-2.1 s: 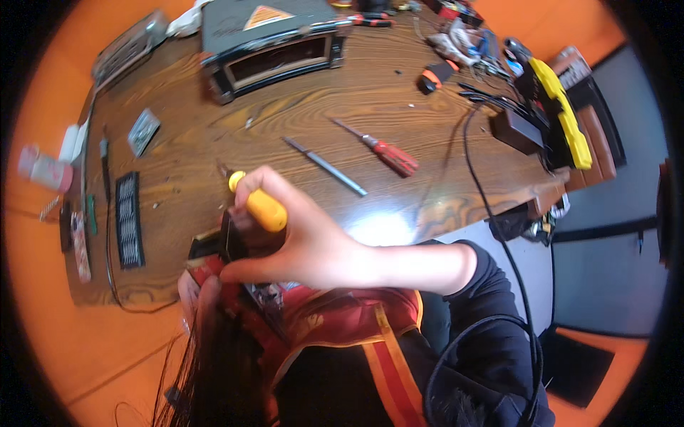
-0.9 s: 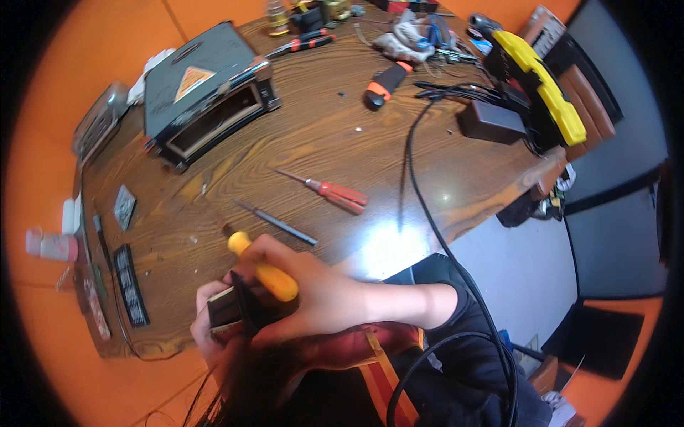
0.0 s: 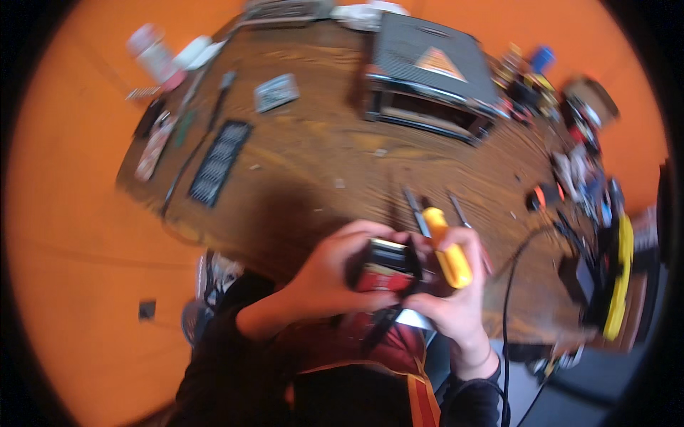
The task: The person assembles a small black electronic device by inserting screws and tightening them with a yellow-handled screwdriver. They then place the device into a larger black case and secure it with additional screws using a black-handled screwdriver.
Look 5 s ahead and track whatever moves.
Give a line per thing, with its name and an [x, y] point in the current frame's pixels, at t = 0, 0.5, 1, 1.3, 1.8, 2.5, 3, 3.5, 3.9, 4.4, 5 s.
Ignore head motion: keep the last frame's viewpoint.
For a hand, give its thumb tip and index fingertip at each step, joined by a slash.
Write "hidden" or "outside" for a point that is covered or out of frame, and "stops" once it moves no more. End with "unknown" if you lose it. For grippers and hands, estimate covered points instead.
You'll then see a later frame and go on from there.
yellow-handled screwdriver: [436, 222] [482, 140] [392, 8] [321, 29] [307, 54] [309, 59] [389, 21] [478, 110] [437, 130] [390, 132] [399, 142]
black control panel module with red circuit board: [387, 286] [375, 241] [329, 200] [334, 203] [328, 200] [332, 204] [332, 175] [333, 191] [337, 198] [337, 199] [324, 183]
small black screw: hidden hidden hidden hidden hidden hidden [327, 71] [397, 141] [369, 150] [343, 142] [343, 149]
left hand: [391, 300]/[395, 242] [383, 202]/[392, 186] [334, 155]/[381, 166] [344, 161]/[386, 173] [345, 157]/[373, 170] [343, 160]/[385, 172] [332, 144]/[371, 154] [354, 161]/[363, 163] [357, 173]/[365, 176] [358, 170]/[367, 176] [346, 154]/[354, 158]
right hand: [401, 307]/[441, 243] [554, 183]/[507, 147] outside outside/[332, 8] [306, 28]/[313, 38] [307, 38]/[317, 45] outside/[399, 2] [491, 65]/[516, 58] [454, 78]/[479, 87] [400, 101]/[414, 97] [398, 138]/[446, 97]

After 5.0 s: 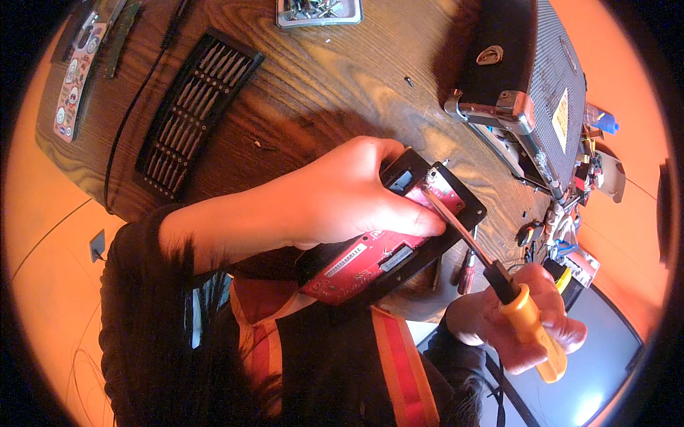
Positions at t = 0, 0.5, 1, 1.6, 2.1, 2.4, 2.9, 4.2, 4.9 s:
yellow-handled screwdriver: [504, 287] [530, 267] [537, 250] [532, 259] [507, 256] [495, 254] [505, 226] [517, 340] [516, 345]
black control panel module with red circuit board: [387, 237] [385, 235] [410, 244] [388, 226] [384, 215] [380, 204] [383, 201] [472, 266] [469, 253]
small black screw: [423, 186] [444, 187] [475, 182] [468, 181] [457, 142] [460, 132] [452, 111] [518, 234] [519, 239]
left hand: [439, 230]/[431, 204] [439, 228]/[427, 201] [423, 274]/[464, 186] [407, 195]/[459, 155] [403, 162]/[450, 141] [375, 112]/[450, 116] [360, 104]/[455, 94] [507, 259]/[513, 203] [497, 253]/[499, 185]
right hand: [512, 349]/[561, 314] [568, 306]/[568, 283] [566, 275]/[554, 258] [567, 289]/[553, 266] [504, 302]/[536, 291] [484, 336]/[517, 294] [507, 298]/[531, 257] [485, 409]/[519, 367] [497, 409]/[527, 369]

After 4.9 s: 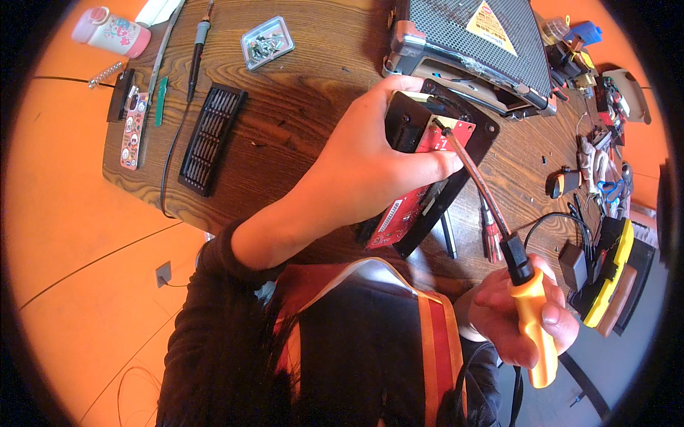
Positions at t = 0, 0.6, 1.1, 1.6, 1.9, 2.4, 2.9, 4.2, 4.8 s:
yellow-handled screwdriver: [520, 269] [530, 261] [523, 206] [505, 186] [498, 197] [502, 199] [500, 203] [500, 202] [504, 205]
black control panel module with red circuit board: [425, 176] [418, 115] [397, 104] [386, 94] [399, 104] stops
small black screw: [441, 127] [442, 147] [444, 148] [450, 139] [461, 156] [461, 154] [450, 144] stops
left hand: [450, 163]/[431, 105] [426, 143]/[403, 60] [393, 131]/[368, 57] [383, 135]/[356, 56] [389, 138]/[364, 59] stops
right hand: [519, 381]/[550, 306] [526, 371]/[560, 293] [571, 245]/[563, 220] [548, 223]/[528, 195] [548, 214]/[512, 204] [528, 235]/[523, 209] [525, 248]/[526, 218] [536, 231]/[527, 212] [527, 245]/[533, 213]

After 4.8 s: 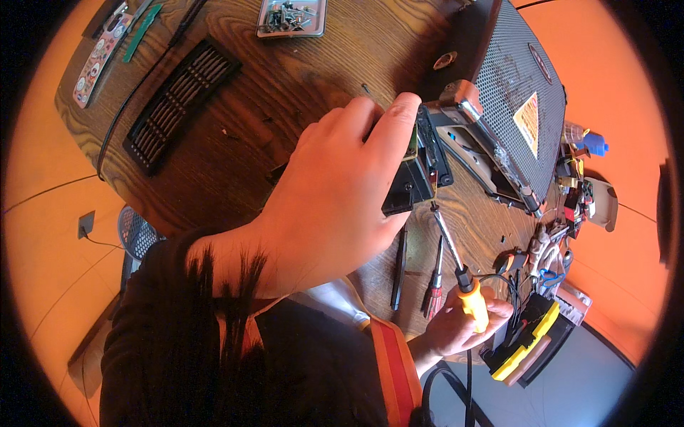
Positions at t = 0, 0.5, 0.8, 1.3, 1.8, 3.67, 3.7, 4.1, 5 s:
yellow-handled screwdriver: [466, 284] [485, 299] [497, 300] [481, 260] [456, 235] stops
black control panel module with red circuit board: [417, 162] [427, 190] [405, 237] [394, 218] [411, 225] [424, 275] [424, 272] [422, 256] [445, 209]
small black screw: [434, 206] [467, 227] [497, 220] hidden hidden hidden hidden hidden hidden
left hand: [383, 192]/[407, 97] [417, 214]/[430, 122] [444, 240]/[448, 189] [441, 176]/[440, 159] [451, 166]/[461, 153] [376, 263]/[409, 199] [375, 259]/[407, 197] [393, 247]/[422, 218] [418, 185]/[454, 164]
right hand: [476, 327]/[485, 294] [487, 323]/[507, 309] [512, 343]/[485, 323] [490, 305]/[489, 294] [443, 266]/[456, 262] [437, 321]/[467, 301] [434, 322]/[472, 297] [479, 269]/[483, 230] [475, 245]/[487, 212]

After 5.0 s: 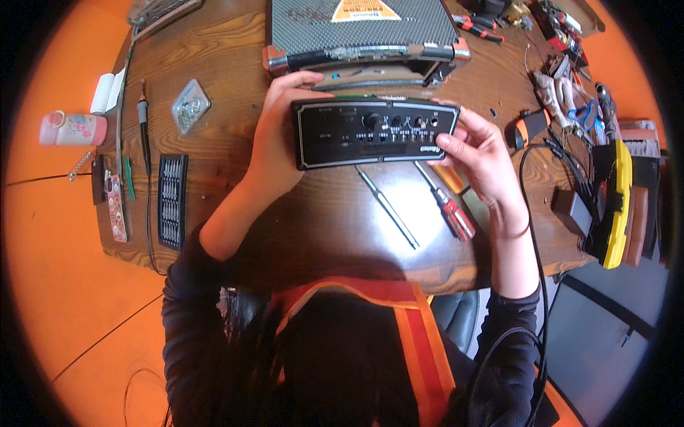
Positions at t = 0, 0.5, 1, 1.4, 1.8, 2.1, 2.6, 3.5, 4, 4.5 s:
yellow-handled screwdriver: [440, 167] [440, 167] [440, 167] [440, 167] [440, 167] [440, 167] [440, 167] [440, 167] [440, 167] [431, 138]
black control panel module with red circuit board: [374, 132] [373, 105] [375, 91] [373, 89] [367, 83] [365, 78] [368, 78] stops
left hand: [336, 134]/[329, 98] [302, 129]/[296, 112] [311, 106]/[298, 98] [310, 101]/[297, 93] [308, 91]/[293, 87] [307, 90]/[288, 86] [313, 83]/[293, 29] [314, 74]/[292, 24] [311, 79]/[306, 16] [309, 76]/[308, 18]
right hand: [439, 139]/[431, 102] [430, 118]/[424, 88] [430, 103]/[428, 70] [425, 98]/[439, 70] [420, 88]/[443, 87] [425, 82]/[459, 69] [425, 78]/[448, 37] [420, 73]/[445, 38] [419, 72]/[445, 36] [442, 154]/[449, 143]

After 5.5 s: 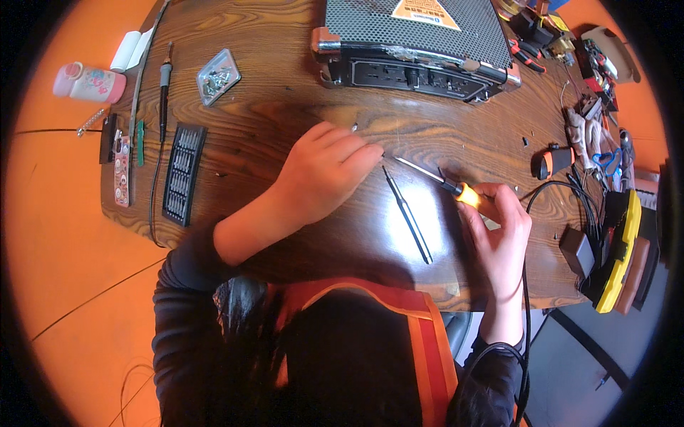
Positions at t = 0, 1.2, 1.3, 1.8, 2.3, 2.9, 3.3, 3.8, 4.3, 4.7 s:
yellow-handled screwdriver: [462, 192] [447, 209] [445, 209] [486, 180] stops
slim black-handled screwdriver: [408, 216] [408, 216] [408, 216] [408, 216] [410, 207] [417, 224] [392, 222] [400, 227] [422, 192] [507, 198]
small dark screw: hidden [288, 89] [288, 89] [288, 89] [296, 91] [346, 128] [351, 164] [368, 142] [385, 120] [504, 120]
left hand: [363, 164]/[376, 150] [251, 128]/[253, 120] [256, 116]/[258, 107] [279, 85]/[284, 75] [287, 89]/[287, 86] [328, 151]/[340, 138] [326, 161]/[343, 161] [335, 162]/[342, 171] [374, 123]/[396, 122] [424, 65]/[443, 18]
right hand: [467, 205]/[478, 192] [453, 222]/[461, 209] [450, 223]/[459, 210] [493, 200]/[498, 187] [431, 231]/[438, 223] [422, 255]/[435, 245] [406, 255]/[427, 252] [417, 255]/[433, 248] [412, 218]/[431, 216] [479, 233]/[495, 233]

